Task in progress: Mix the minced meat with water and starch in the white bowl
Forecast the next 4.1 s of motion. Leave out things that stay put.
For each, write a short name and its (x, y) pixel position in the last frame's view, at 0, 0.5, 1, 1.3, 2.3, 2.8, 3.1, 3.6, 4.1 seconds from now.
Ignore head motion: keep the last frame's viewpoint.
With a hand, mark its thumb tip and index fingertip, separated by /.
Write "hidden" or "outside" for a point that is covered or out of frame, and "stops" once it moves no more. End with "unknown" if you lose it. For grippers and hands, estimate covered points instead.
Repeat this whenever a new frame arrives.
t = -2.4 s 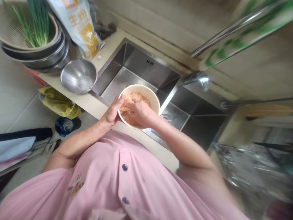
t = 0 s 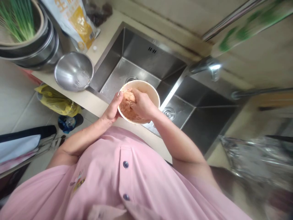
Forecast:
right hand: (127, 103)/(127, 98) (128, 99)/(127, 89) (127, 100)/(129, 94) (122, 97)/(129, 95) (124, 99)/(130, 103) (133, 102)/(124, 99) (128, 100)/(122, 94) (118, 103)/(119, 97) (123, 99)/(127, 94)

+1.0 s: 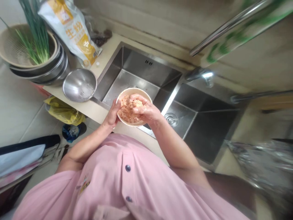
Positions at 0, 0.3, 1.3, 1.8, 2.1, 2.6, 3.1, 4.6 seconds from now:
right hand: (129, 109)/(130, 103) (124, 106)/(130, 104) (126, 108)/(132, 111) (135, 110)/(126, 107) (130, 108)/(124, 103) (121, 111)/(121, 105) (125, 108)/(129, 103) (138, 107)/(128, 104)

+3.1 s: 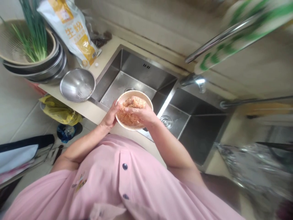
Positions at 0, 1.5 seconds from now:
right hand: (123, 109)/(127, 105) (135, 109)/(126, 105)

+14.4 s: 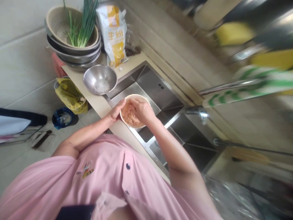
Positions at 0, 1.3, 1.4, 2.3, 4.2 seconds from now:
left hand: (126, 97)/(133, 102) (126, 98)/(132, 103) (126, 99)/(132, 103) (124, 98)/(130, 103) (128, 105)/(131, 105)
right hand: (131, 107)/(126, 107) (135, 109)/(127, 107) (134, 107)/(126, 105) (138, 111)/(129, 108) (136, 103)/(131, 100)

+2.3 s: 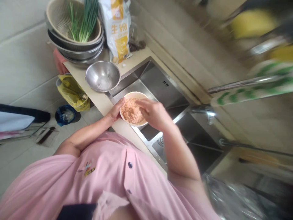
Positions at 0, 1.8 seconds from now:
left hand: (126, 96)/(133, 100) (131, 102)/(134, 102)
right hand: (141, 109)/(132, 105) (139, 100)/(134, 97)

